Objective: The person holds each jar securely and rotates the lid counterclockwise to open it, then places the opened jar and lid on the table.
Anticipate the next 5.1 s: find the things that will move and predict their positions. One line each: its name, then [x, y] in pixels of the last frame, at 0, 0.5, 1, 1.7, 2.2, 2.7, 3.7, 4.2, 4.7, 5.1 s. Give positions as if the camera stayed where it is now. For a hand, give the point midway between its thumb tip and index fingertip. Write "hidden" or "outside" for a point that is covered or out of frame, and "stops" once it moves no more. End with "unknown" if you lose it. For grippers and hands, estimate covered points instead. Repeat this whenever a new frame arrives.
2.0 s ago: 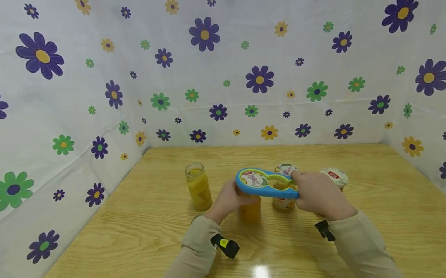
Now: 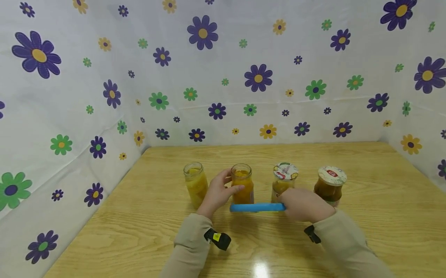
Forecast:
blue and green jar opener: [261, 207] [260, 212] [262, 213] [264, 214] [263, 214] [263, 218] [264, 219] [263, 199] stops
white printed jar lid: [246, 207] [243, 216] [243, 214] [244, 212] [244, 211] [245, 216] [246, 220] stops
right hand: [274, 204] [272, 208] [266, 210] [265, 208] [266, 208] [265, 209] [268, 210] [269, 195] stops

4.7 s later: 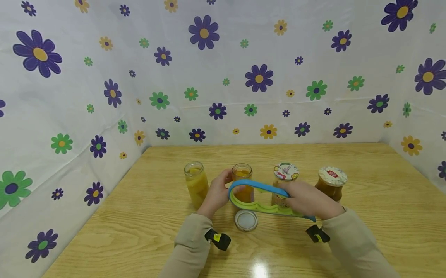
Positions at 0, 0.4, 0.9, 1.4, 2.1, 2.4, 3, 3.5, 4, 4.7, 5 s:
blue and green jar opener: [264, 198] [263, 199] [263, 201] [263, 203] [262, 192] [263, 185] [275, 180] [288, 169] [294, 164] [289, 169] [290, 167]
left hand: [233, 176] [233, 176] [232, 176] [231, 177] [231, 176] [232, 175] [230, 168] [254, 167] [272, 173] [281, 178] [281, 182]
right hand: [269, 194] [268, 195] [269, 200] [270, 202] [272, 193] [276, 184] [287, 178] [300, 174] [307, 170] [304, 173] [305, 173]

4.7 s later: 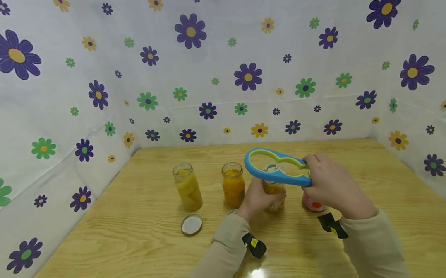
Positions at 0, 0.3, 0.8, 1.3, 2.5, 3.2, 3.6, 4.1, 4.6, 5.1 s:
blue and green jar opener: [278, 168] [278, 166] [283, 162] [274, 166] [267, 165] stops
labeled glass jar of yellow fruit: [275, 191] [274, 193] [268, 186] [246, 184] [243, 181] [243, 181] [244, 184] [247, 187] stops
white printed jar lid: [274, 171] [273, 174] [267, 162] [249, 159] [249, 160] [247, 160] [249, 161] stops
left hand: [271, 177] [271, 180] [266, 172] [248, 167] [248, 165] [248, 165] [251, 166] [251, 168] [253, 169] [255, 172]
right hand: [293, 171] [293, 172] [296, 169] [289, 171] [282, 169] [284, 169] [288, 171] [290, 173] [292, 175] [294, 175]

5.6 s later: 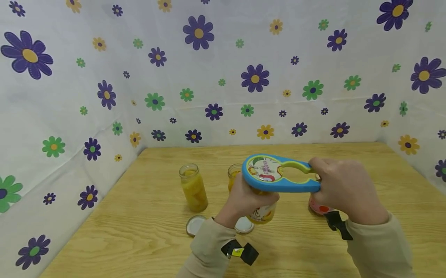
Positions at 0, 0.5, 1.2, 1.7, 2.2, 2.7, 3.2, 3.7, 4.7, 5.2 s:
blue and green jar opener: [281, 174] [281, 175] [284, 185] [284, 189] [283, 194] [283, 193] [285, 189] [290, 178] [291, 166] [292, 165]
labeled glass jar of yellow fruit: [261, 201] [259, 205] [262, 215] [263, 221] [263, 227] [266, 226] [268, 221] [267, 205] [263, 190] [268, 192]
white printed jar lid: [264, 169] [263, 171] [266, 183] [267, 188] [266, 193] [266, 191] [269, 186] [275, 173] [276, 159] [277, 158]
left hand: [266, 178] [265, 182] [267, 192] [268, 201] [269, 211] [272, 210] [272, 206] [272, 189] [264, 173] [269, 175]
right hand: [306, 177] [305, 178] [302, 184] [301, 186] [294, 189] [293, 188] [295, 186] [304, 179] [308, 175] [309, 175]

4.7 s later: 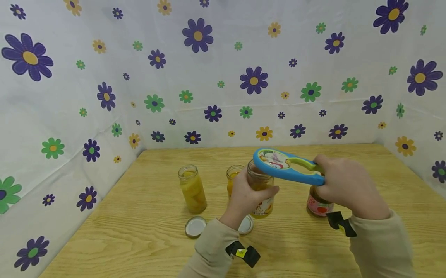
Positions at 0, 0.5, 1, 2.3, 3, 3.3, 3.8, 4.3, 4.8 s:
blue and green jar opener: [289, 167] [290, 166] [291, 167] [292, 168] [298, 165] [300, 164] [307, 196] [300, 218] [306, 219]
labeled glass jar of yellow fruit: [261, 191] [267, 193] [281, 201] [282, 205] [277, 188] stops
white printed jar lid: [274, 160] [275, 159] [276, 160] [276, 161] [283, 156] [285, 155] [285, 177] [285, 197] [285, 216]
left hand: [262, 174] [268, 176] [279, 190] [280, 195] [270, 179] stops
right hand: [306, 176] [307, 176] [307, 178] [308, 179] [314, 176] [315, 176] [315, 198] [313, 219] [310, 219]

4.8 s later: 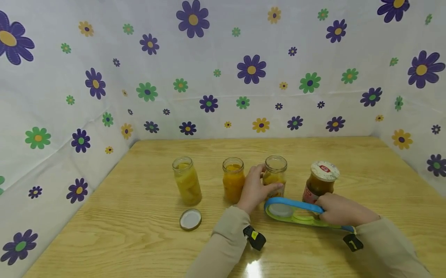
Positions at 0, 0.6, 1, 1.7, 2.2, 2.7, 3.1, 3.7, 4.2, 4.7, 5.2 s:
blue and green jar opener: [302, 213] [301, 214] [301, 214] [302, 215] [302, 218] [305, 217] [310, 199] [309, 184] [321, 167] [336, 154] [337, 153]
left hand: [266, 173] [266, 173] [266, 173] [266, 173] [266, 173] [266, 173] [265, 172] [267, 173] [267, 171] [270, 162] [304, 176]
right hand: [305, 213] [300, 213] [299, 211] [299, 208] [299, 209] [303, 210] [309, 199] [319, 187] [330, 170] [344, 167] [345, 168]

